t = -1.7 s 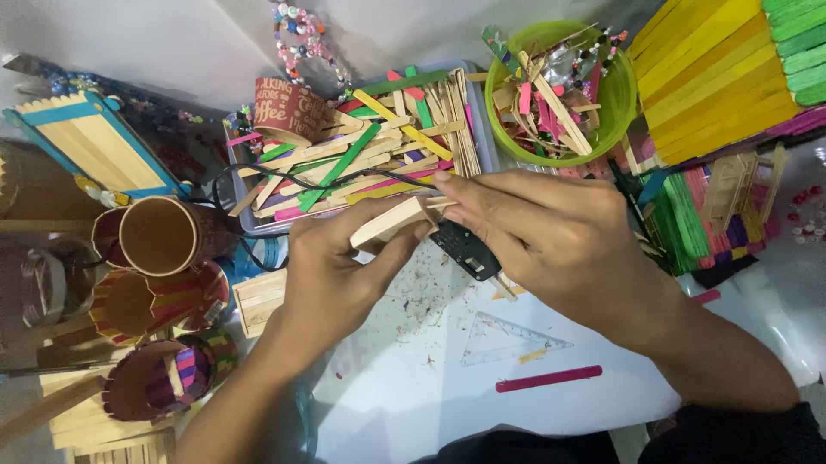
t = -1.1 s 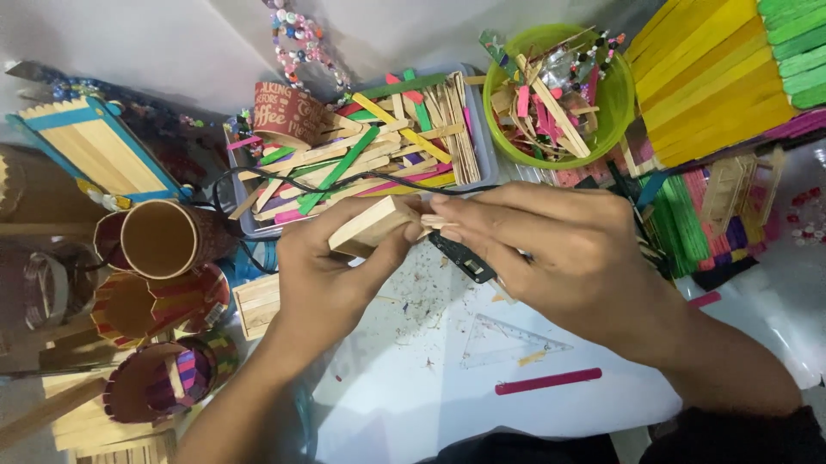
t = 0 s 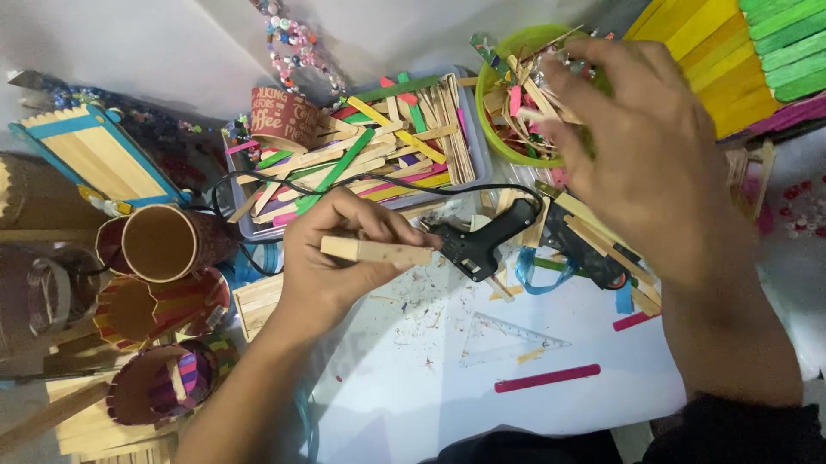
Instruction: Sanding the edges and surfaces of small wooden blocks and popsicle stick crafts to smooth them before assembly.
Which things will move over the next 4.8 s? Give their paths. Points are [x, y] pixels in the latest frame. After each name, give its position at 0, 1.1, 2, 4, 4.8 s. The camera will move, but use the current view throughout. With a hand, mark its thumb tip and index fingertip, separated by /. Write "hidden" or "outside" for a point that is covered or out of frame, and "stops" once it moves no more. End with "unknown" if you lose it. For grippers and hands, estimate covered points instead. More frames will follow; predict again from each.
shallow square popsicle-stick tray: [376, 251] [355, 250] [377, 246] [392, 285] [412, 299]
green-backed black sandpaper sheet: [572, 242] [584, 237] [376, 310] [466, 132] [400, 223]
left hand: [403, 262]/[380, 239] [384, 267]/[374, 221] [378, 256]/[408, 247] [396, 245]/[410, 248] [419, 262]/[428, 253]
right hand: [547, 128]/[547, 61] [616, 258]/[619, 259] [398, 295]/[390, 284] [494, 148]/[472, 125] [435, 292]/[426, 251]

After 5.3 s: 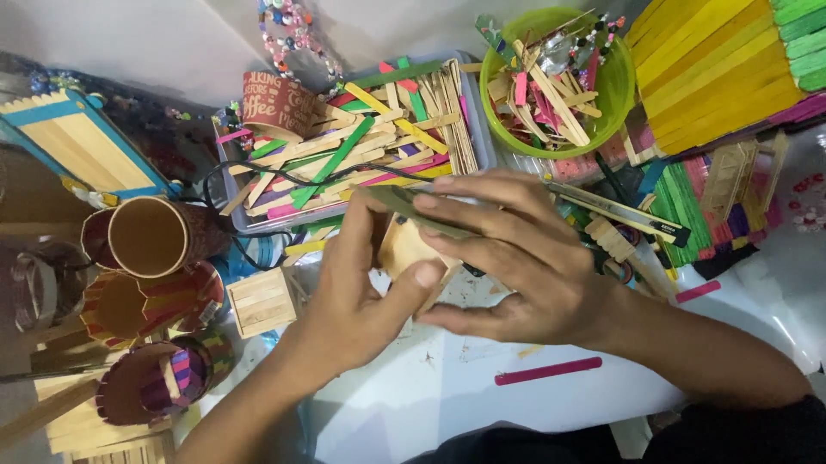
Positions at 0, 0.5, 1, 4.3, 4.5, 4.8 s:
shallow square popsicle-stick tray: [416, 258] [404, 232] [390, 210] hidden [405, 278] [414, 234]
green-backed black sandpaper sheet: [419, 213] [531, 172] [487, 139] [418, 287] [483, 124] [409, 291]
left hand: [436, 272]/[419, 202] [370, 231]/[421, 154] [352, 211]/[392, 149] [394, 229]/[411, 227] [407, 215]/[416, 225] [405, 219]/[412, 224]
right hand: [414, 322]/[428, 235] [496, 216]/[512, 184] [466, 199]/[456, 182] [489, 169]/[438, 227] [516, 160]/[496, 122] [419, 318]/[399, 303]

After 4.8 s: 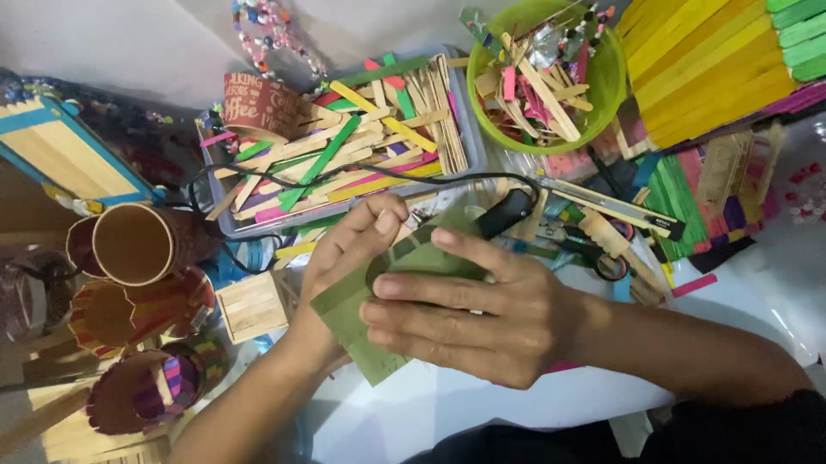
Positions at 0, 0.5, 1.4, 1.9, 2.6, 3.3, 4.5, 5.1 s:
shallow square popsicle-stick tray: [403, 236] [392, 277] [423, 305] [418, 260] hidden hidden [405, 280] [402, 240]
green-backed black sandpaper sheet: [398, 294] [498, 105] [516, 109] [526, 189] [410, 281] [414, 255] [466, 117] [473, 211]
left hand: [392, 220]/[400, 225] [390, 233]/[403, 233] [421, 301]/[419, 265] [432, 281]/[412, 237] [404, 278]/[390, 275] [405, 288]/[364, 309] [410, 284]/[410, 252] [393, 236]/[381, 206]
right hand: [409, 321]/[387, 307] [533, 142]/[515, 94] [570, 150]/[554, 106] [576, 257]/[557, 180] [489, 187]/[439, 217] [418, 285]/[420, 272] [491, 147]/[473, 115] [491, 209]/[503, 138]

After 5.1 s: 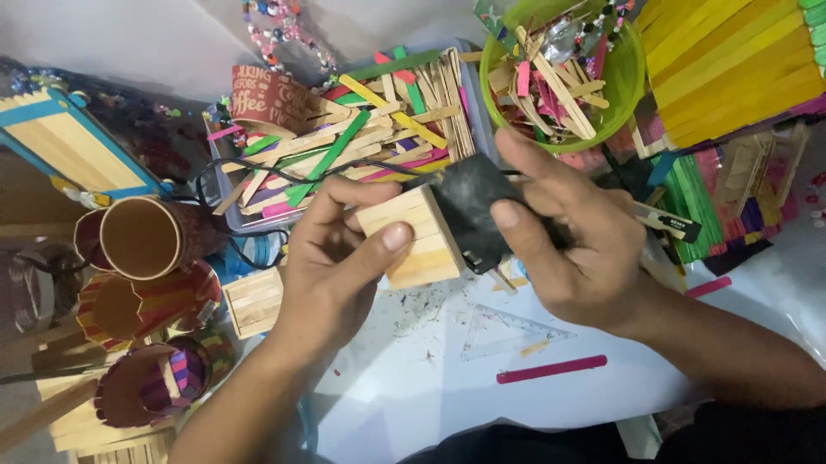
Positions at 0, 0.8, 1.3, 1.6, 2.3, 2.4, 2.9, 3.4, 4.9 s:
shallow square popsicle-stick tray: [410, 238] [449, 248] [407, 255] [413, 314] [409, 293] [409, 295] [401, 285] [401, 263] [408, 265]
green-backed black sandpaper sheet: [484, 210] [517, 242] [589, 241] [634, 215] [627, 173] [631, 171] [635, 189] [640, 208] [640, 208]
pale yellow utility knife: [658, 219] [658, 219] [658, 219] [658, 219] [658, 219] [658, 219] [603, 207] [537, 288] [399, 292]
left hand: [401, 234]/[389, 203] [387, 244]/[440, 231] [379, 240]/[392, 193] [430, 293]/[441, 275] [416, 288]/[403, 270] [429, 310]/[405, 271] [420, 313]/[395, 264] [377, 303]/[427, 268] [370, 275]/[395, 263]
right hand: [502, 208]/[516, 135] [475, 269]/[479, 221] [547, 249]/[537, 208] [632, 238]/[614, 197] [589, 213]/[583, 185] [585, 203]/[592, 167] [599, 199]/[603, 187] [552, 277]/[546, 262] [491, 281]/[445, 283]

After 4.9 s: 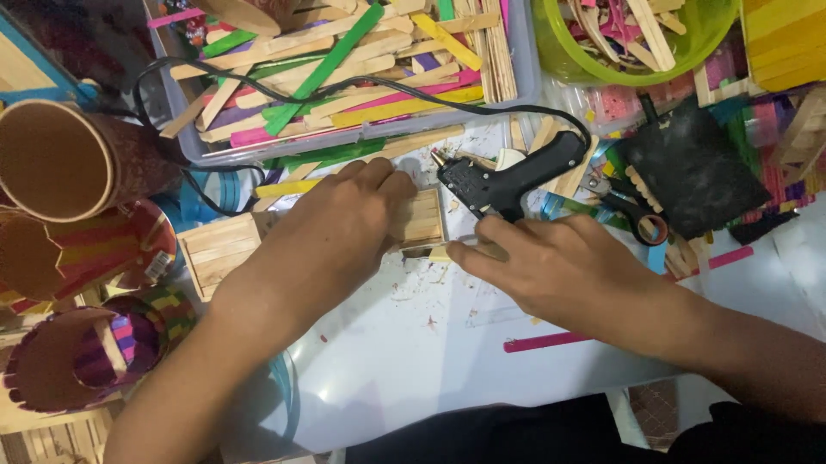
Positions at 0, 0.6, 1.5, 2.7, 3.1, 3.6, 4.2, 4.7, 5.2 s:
pale yellow utility knife: [445, 253] [442, 252] [442, 251] [444, 250] [449, 250] [467, 248] [495, 243] [439, 254] [437, 253]
left hand: [367, 228]/[398, 216] [382, 235]/[401, 207] [373, 230]/[399, 209] [381, 239]/[404, 206] [382, 241]/[403, 204] [378, 238]/[402, 205] [374, 235]/[408, 199] stops
right hand: [510, 241]/[457, 242] [492, 240]/[449, 241] [500, 242]/[450, 241] [501, 242]/[451, 241] [506, 245]/[460, 240] [527, 253]/[479, 238] [549, 263]/[500, 237] [500, 242]/[450, 240] [505, 245]/[446, 240]

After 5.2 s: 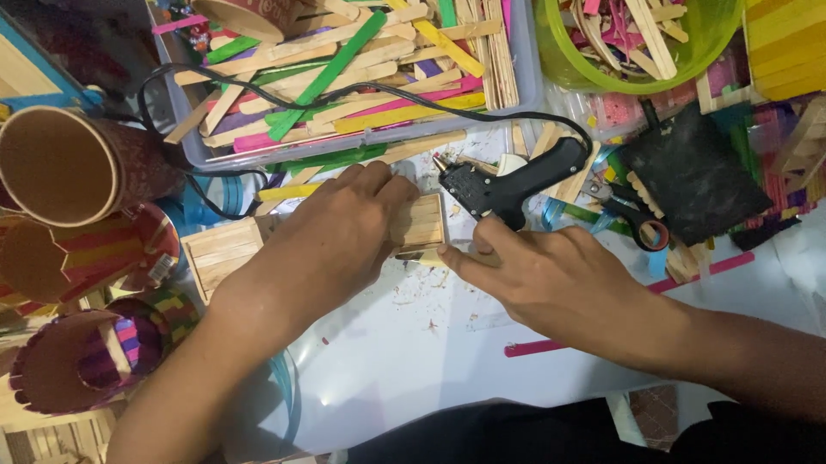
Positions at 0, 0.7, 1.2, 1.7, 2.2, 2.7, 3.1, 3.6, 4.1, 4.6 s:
pale yellow utility knife: [439, 258] [483, 254] [452, 266] [437, 260] [438, 258] [458, 254] [480, 253] [463, 265] [437, 257] [439, 257]
right hand: [506, 250]/[448, 245] [546, 268]/[495, 245] [520, 261]/[468, 256] [500, 256]/[448, 250] [494, 253]/[448, 247] [534, 257]/[472, 249] [550, 265]/[492, 244] [540, 269]/[474, 256] [502, 251]/[446, 244] [502, 249]/[447, 244]

